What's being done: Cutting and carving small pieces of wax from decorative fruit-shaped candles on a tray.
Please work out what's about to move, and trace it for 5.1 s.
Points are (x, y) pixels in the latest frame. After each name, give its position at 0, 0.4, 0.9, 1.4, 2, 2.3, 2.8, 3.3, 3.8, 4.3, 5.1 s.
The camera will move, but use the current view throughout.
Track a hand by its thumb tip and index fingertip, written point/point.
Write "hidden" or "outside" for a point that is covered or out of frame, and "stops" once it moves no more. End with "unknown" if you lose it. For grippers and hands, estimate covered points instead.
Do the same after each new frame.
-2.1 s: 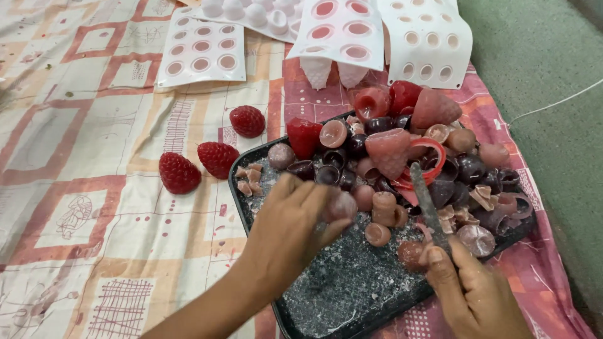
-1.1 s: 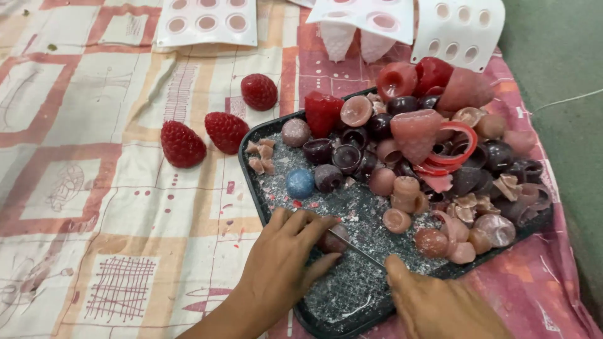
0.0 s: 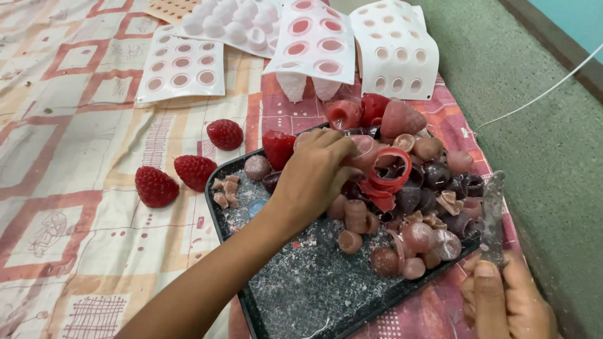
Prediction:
knife with cream loop handle: (492, 226) (410, 231) (341, 266) (332, 262) (323, 262) (363, 237) (370, 268) (336, 237) (412, 129) (379, 150) (316, 280)
large hollow pink wax strawberry: (361, 153) (297, 250) (293, 265) (296, 269) (295, 270) (289, 274) (288, 270) (292, 270) (288, 271) (286, 272) (278, 260)
left hand: (355, 173)/(352, 155) (300, 262)/(279, 241) (303, 292)/(276, 244) (310, 290)/(278, 250) (309, 288)/(277, 248) (299, 298)/(276, 245) (296, 298)/(282, 247) (304, 292)/(286, 251) (303, 289)/(278, 251) (303, 291)/(275, 252) (294, 271)/(269, 241)
right hand: (481, 272)/(469, 271) (418, 278)/(411, 266) (362, 299)/(365, 278) (359, 297)/(360, 285) (349, 293)/(346, 273) (385, 279)/(375, 268) (413, 296)/(376, 253) (370, 223)/(336, 234) (342, 237)/(322, 240) (326, 241)/(326, 235) (378, 333)/(333, 278)

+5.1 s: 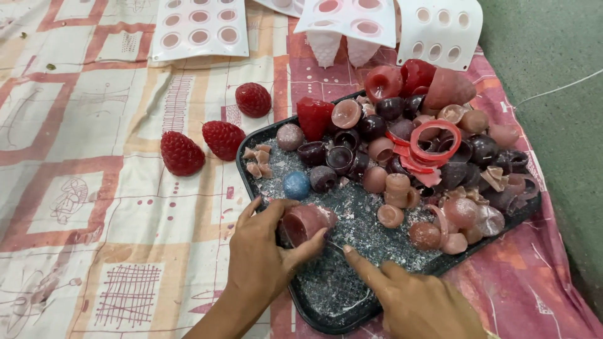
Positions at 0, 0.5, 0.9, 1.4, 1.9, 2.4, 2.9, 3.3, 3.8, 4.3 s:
knife with cream loop handle: (337, 248) (389, 243) (361, 238) (370, 231) (468, 113) (490, 267) (335, 238) (380, 234) (391, 215) (363, 221)
large hollow pink wax strawberry: (306, 225) (317, 226) (315, 235) (320, 223) (318, 222) (313, 220) (298, 217) (274, 176) (265, 173) (265, 173)
left hand: (324, 237)/(297, 206) (318, 228)/(307, 202) (318, 258)/(312, 203) (337, 243)/(310, 197) (333, 239)/(309, 199) (324, 232)/(300, 199) (303, 220)/(297, 197) (274, 200)/(267, 155) (324, 230)/(310, 191) (334, 223)/(318, 222)
right hand: (399, 300)/(355, 247) (433, 288)/(408, 243) (390, 272)/(371, 230) (423, 273)/(389, 232) (378, 205)/(366, 205) (373, 249)/(349, 222) (376, 270)/(346, 228) (402, 266)/(390, 231) (408, 249)/(409, 232) (385, 253)/(390, 246)

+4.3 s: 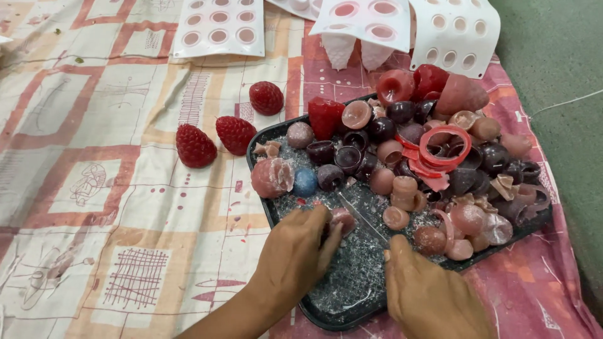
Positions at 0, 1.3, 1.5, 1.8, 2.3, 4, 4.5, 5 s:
knife with cream loop handle: (369, 226) (378, 230) (379, 233) (387, 221) hidden (553, 310) outside outside
pink wax strawberry tip: (340, 221) (342, 221) (338, 221) (326, 222) stops
black tray of wax fruit pieces: (384, 209) (384, 209) (384, 209) (384, 209) (381, 202) (406, 230) stops
round steel plate: hidden (95, 232) (95, 232) (95, 232) (95, 232) hidden outside outside
left hand: (340, 227)/(324, 226) (335, 225)/(325, 220) (337, 234)/(325, 206) (308, 227)/(312, 213) (300, 270)/(276, 235) unknown
right hand: (391, 259)/(396, 253) (404, 265)/(409, 260) (403, 271)/(409, 260) (396, 255)/(410, 250) (450, 275)/(451, 249) (546, 335)/(561, 329) outside outside

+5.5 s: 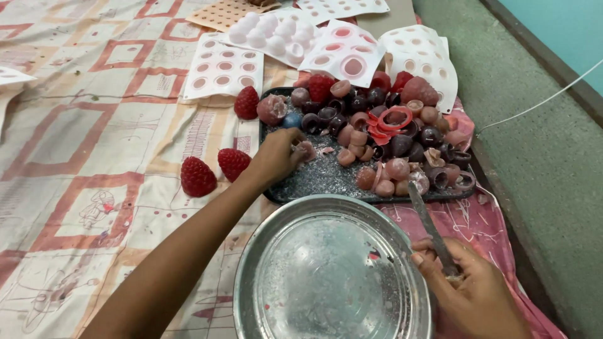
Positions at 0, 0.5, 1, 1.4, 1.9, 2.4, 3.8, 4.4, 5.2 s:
knife with cream loop handle: (433, 234) (373, 249) (349, 266) (339, 261) (361, 268) (346, 276) (517, 239) (485, 231) (332, 268)
pink wax strawberry tip: (304, 151) (318, 255) (318, 256) (320, 257) (321, 262) (324, 266) (321, 271) (317, 271) (309, 266)
left hand: (306, 149)/(302, 138) (327, 263)/(318, 240) (329, 276)/(311, 257) (332, 277)/(316, 259) (334, 284)/(312, 262) (333, 276)/(315, 262) (321, 287)/(318, 268) (326, 291)/(317, 260) (317, 281)/(303, 265)
right hand: (421, 258)/(419, 250) (392, 283)/(388, 258) (374, 299)/(378, 283) (377, 302)/(368, 279) (397, 311)/(391, 282) (377, 316)/(377, 285) (499, 262)/(506, 253) (456, 257)/(458, 251) (354, 306)/(357, 287)

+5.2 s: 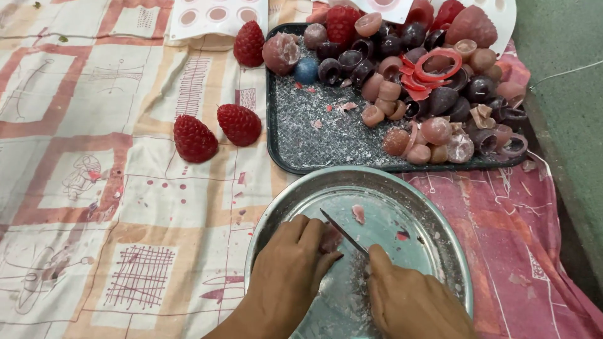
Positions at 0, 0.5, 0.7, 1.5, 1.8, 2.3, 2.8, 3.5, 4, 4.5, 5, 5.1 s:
knife with cream loop handle: (351, 239) (345, 238) (342, 235) (339, 233) (335, 229) (329, 225) (335, 229) (343, 245) (367, 233) (342, 236) (334, 232) (333, 231)
left hand: (337, 254)/(322, 237) (338, 257)/(328, 240) (339, 259)/(332, 239) (336, 256)/(319, 243) (337, 252)/(322, 240) (337, 249)/(321, 235) (337, 249)/(316, 238) (336, 250)/(315, 240) (330, 257)/(326, 234) (334, 244)/(322, 238) stops
right hand: (374, 279)/(377, 260) (371, 279)/(374, 260) (369, 272)/(372, 257) (384, 296)/(359, 240) (376, 295)/(356, 244) (368, 281)/(343, 221) (382, 293)/(352, 239) (396, 303)/(359, 250) (390, 275)/(386, 228) (371, 277)/(368, 250) (377, 269)/(365, 247) (374, 268)/(366, 252)

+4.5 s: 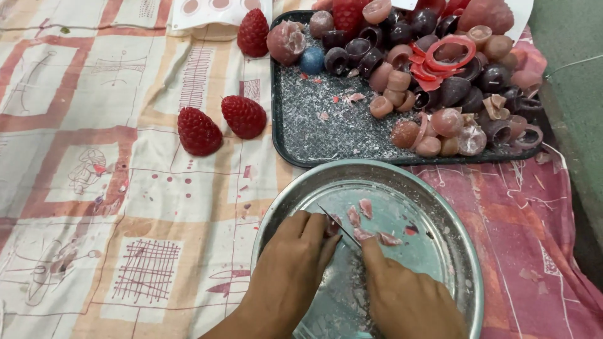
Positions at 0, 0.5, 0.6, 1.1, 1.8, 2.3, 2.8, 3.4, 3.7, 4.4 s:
knife with cream loop handle: (345, 231) (337, 227) (336, 226) (348, 238) (343, 238) (333, 226) (360, 224) (344, 235) (337, 237) (325, 225)
pink wax strawberry tip: (332, 226) (330, 224) (329, 223) (327, 230) (327, 226) (331, 230) (335, 237) (330, 234) (333, 238) (329, 229)
left hand: (336, 239)/(324, 233) (336, 237)/(321, 229) (336, 238)/(320, 230) (329, 244)/(317, 237) (320, 257)/(329, 232) (328, 245)/(320, 238) (332, 250)/(326, 234) (331, 247)/(323, 241) (330, 254)/(327, 243) (315, 256)/(324, 238)
right hand: (375, 272)/(371, 245) (380, 264)/(368, 242) (377, 263)/(369, 246) (378, 278)/(380, 258) (379, 280)/(373, 252) (369, 263)/(363, 241) (387, 267)/(386, 237) (373, 269)/(379, 256) (371, 273)/(368, 249) (364, 263)/(355, 244)

